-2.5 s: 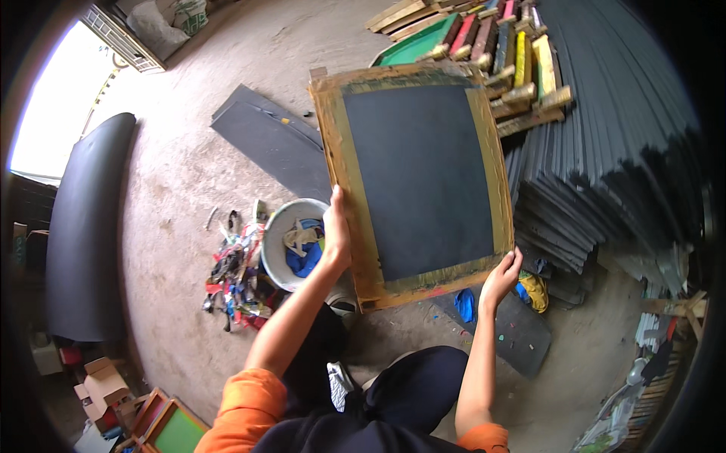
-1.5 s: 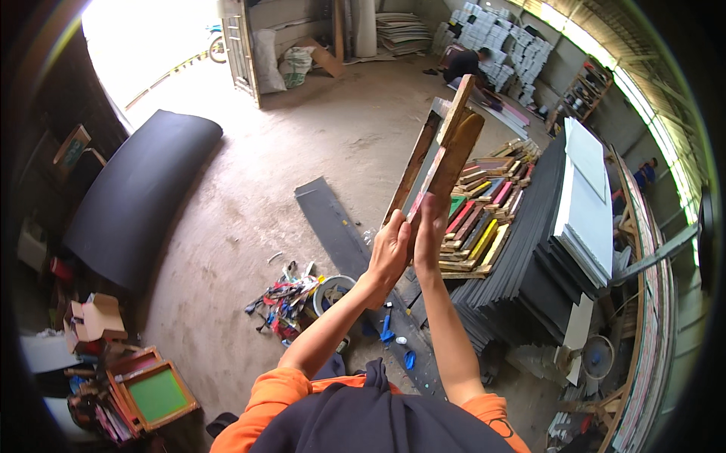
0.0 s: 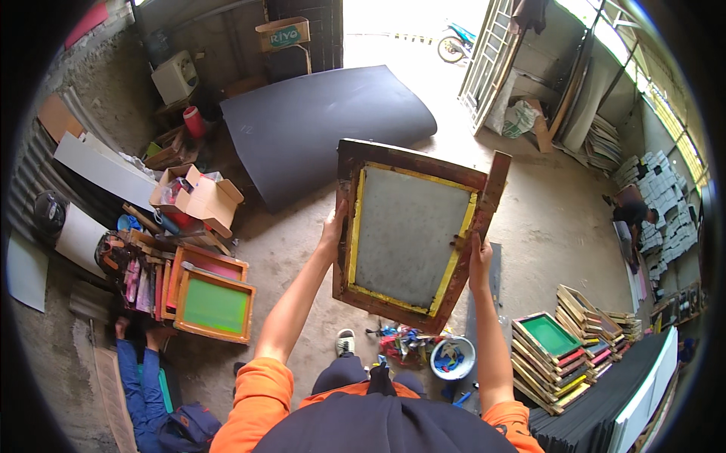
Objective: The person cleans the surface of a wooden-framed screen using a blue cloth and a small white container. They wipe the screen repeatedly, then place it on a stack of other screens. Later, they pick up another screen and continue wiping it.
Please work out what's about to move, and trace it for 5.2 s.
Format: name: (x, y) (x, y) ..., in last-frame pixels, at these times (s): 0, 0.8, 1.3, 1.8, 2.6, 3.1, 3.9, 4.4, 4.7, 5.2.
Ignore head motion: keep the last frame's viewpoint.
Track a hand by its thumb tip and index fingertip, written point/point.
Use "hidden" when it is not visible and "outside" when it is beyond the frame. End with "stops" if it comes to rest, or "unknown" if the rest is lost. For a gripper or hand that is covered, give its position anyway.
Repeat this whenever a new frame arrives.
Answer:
wooden screen with dark gray mesh: (411, 236) (456, 149) (501, 135) (530, 140) (582, 179) (610, 208) (626, 261) (607, 277) (589, 286) (576, 296)
left hand: (346, 202)/(352, 204) (418, 99)/(416, 106) (487, 88)/(482, 89) (530, 103)/(530, 105) (589, 151)/(590, 152) (620, 186)/(620, 186) (644, 249)/(644, 253) (624, 281)/(624, 286) (607, 294)/(605, 299) (595, 306)/(593, 309)
right hand: (476, 233)/(472, 228) (504, 155)/(504, 158) (531, 147)/(536, 151) (550, 154)/(554, 159) (590, 194)/(593, 199) (615, 223)/(619, 230) (622, 269)/(621, 277) (601, 266)/(597, 270) (584, 280)/(581, 281) (570, 296)/(564, 298)

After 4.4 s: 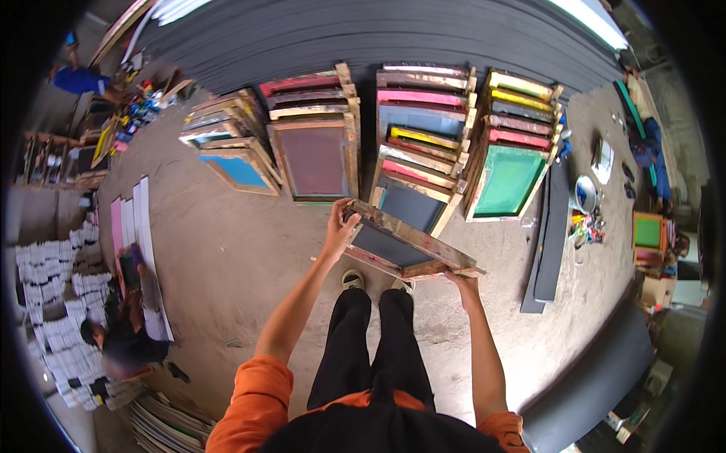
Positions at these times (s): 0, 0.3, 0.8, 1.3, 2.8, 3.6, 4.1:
wooden screen with dark gray mesh: (395, 243) (397, 237) (401, 226) stops
left hand: (359, 214)/(352, 200) (368, 203)/(362, 196) (376, 192)/(371, 188) (378, 198)/(364, 186) (264, 370)/(262, 365) (192, 323)/(195, 319) (149, 267)/(151, 265)
right hand: (446, 274)/(452, 265) (437, 251)/(441, 250) (439, 229)/(443, 230) (439, 224)/(448, 220) (384, 352)/(381, 350) (240, 284)/(249, 280) (179, 207)/(188, 206)

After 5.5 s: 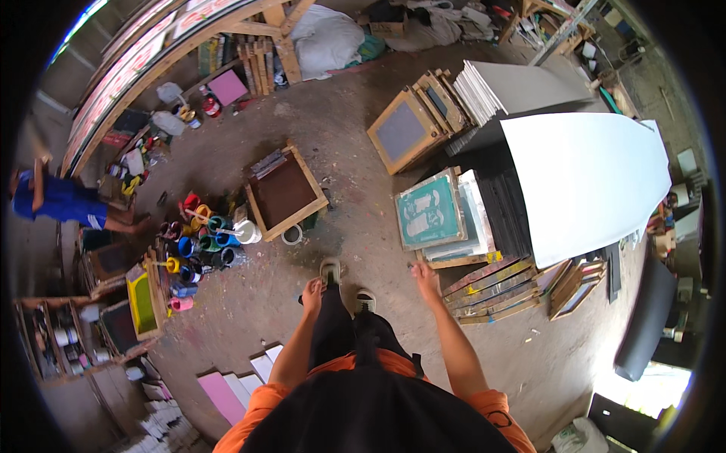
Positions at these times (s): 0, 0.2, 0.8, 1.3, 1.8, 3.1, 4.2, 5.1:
wooden screen with teal sandal stencil: (430, 211) (430, 211) (425, 214) (422, 218) (405, 192) (403, 164) (369, 147) (325, 186)
wooden screen with pale blue, white-edged mesh: (467, 221) (467, 221) (467, 221) (467, 221) (467, 221) (445, 219) (413, 178) (394, 293)
left hand: (320, 280)/(321, 277) (329, 239)/(331, 238) (357, 180)/(358, 180) (363, 179)/(364, 180) (389, 157)/(390, 147) (388, 151)/(383, 155) (339, 134)/(336, 145) (267, 160)/(269, 175)
right hand: (417, 267)/(416, 266) (428, 254)/(428, 255) (453, 210)/(467, 206) (440, 217)/(453, 209) (409, 201)/(418, 190) (468, 196)/(482, 184) (426, 187)/(438, 173) (439, 288)/(475, 268)

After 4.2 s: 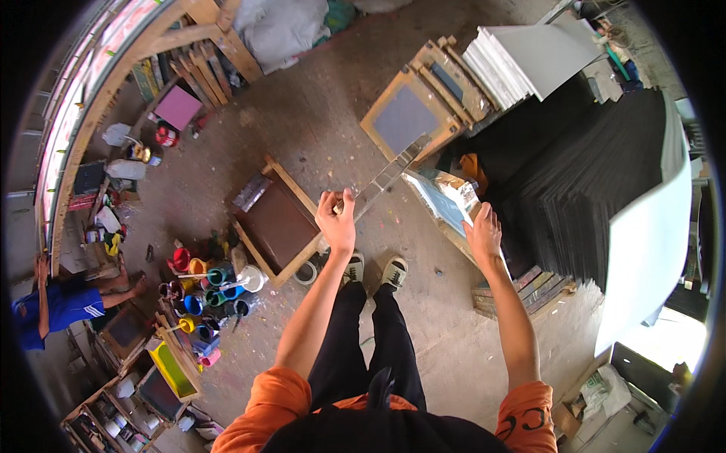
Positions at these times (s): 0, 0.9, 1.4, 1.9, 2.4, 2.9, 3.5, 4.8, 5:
wooden screen with teal sandal stencil: (386, 181) (371, 449) outside outside outside (612, 434) (645, 389) (687, 291) (693, 284)
wooden screen with pale blue, white-edged mesh: (448, 212) (464, 432) outside outside outside (579, 435) (619, 400) (673, 303) (683, 294)
left hand: (348, 190)/(346, 204) (312, 432)/(309, 405) outside (552, 438)/(542, 435) (595, 435)/(588, 433) (624, 407)/(619, 407) (656, 366)/(652, 366) (687, 276)/(684, 278) (692, 270)/(689, 271)
right hand: (466, 224)/(482, 208) (509, 404)/(546, 390) outside outside outside (590, 440)/(599, 442) (627, 404)/(634, 406) (676, 305)/(683, 301) (685, 292)/(691, 288)

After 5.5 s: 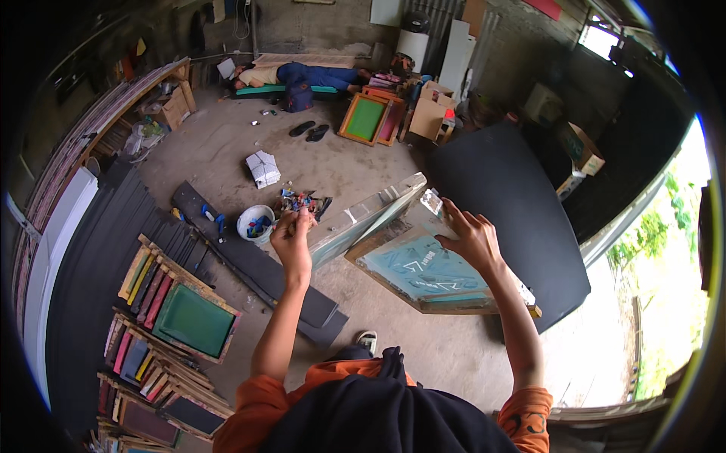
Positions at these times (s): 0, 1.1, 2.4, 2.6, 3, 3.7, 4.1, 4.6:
wooden screen with teal sandal stencil: (363, 222) (334, 94) (254, 65) (238, 64) (215, 68) (176, 100) (149, 126) (145, 147)
wooden screen with pale blue, white-edged mesh: (431, 265) (371, 115) (277, 71) (260, 70) (231, 74) (187, 98) (159, 122) (136, 158)
left hand: (305, 211)/(310, 223) (309, 94)/(313, 101) (242, 69)/(247, 73) (229, 68)/(233, 71) (207, 70)/(211, 73) (170, 103)/(174, 105) (154, 126)/(157, 127) (151, 141)/(153, 142)
right hand: (443, 239)/(449, 199) (368, 89)/(359, 71) (272, 55)/(263, 47) (256, 55)/(247, 48) (225, 61)/(216, 54) (179, 89)/(170, 88) (153, 111)/(143, 111) (130, 149)/(122, 154)

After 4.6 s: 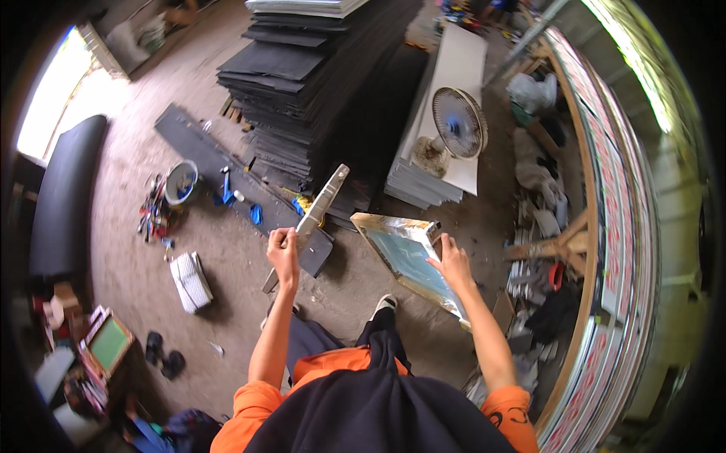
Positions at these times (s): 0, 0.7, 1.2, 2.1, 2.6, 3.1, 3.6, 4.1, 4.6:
wooden screen with teal sandal stencil: (312, 221) (334, 240) (330, 219) (286, 267) (155, 241) (129, 172) (120, 117) (128, 121) (144, 148)
wooden screen with pale blue, white-edged mesh: (411, 262) (406, 243) (402, 225) (395, 226) stops
left hand: (290, 231)/(291, 237) (294, 255)/(302, 258) (304, 244)/(310, 246) (216, 291)/(228, 297) (98, 255)/(109, 254) (75, 169)/(84, 172) (116, 109)/(123, 109) (138, 98)/(143, 97) (151, 110)/(154, 107)
right hand: (426, 262)/(442, 237) (408, 235)/(407, 213) (412, 200)/(408, 184) (349, 193)/(337, 186) (240, 130)/(223, 150) (198, 80)/(195, 86) (127, 106)/(132, 99) (132, 104)/(139, 98) (143, 121)/(150, 119)

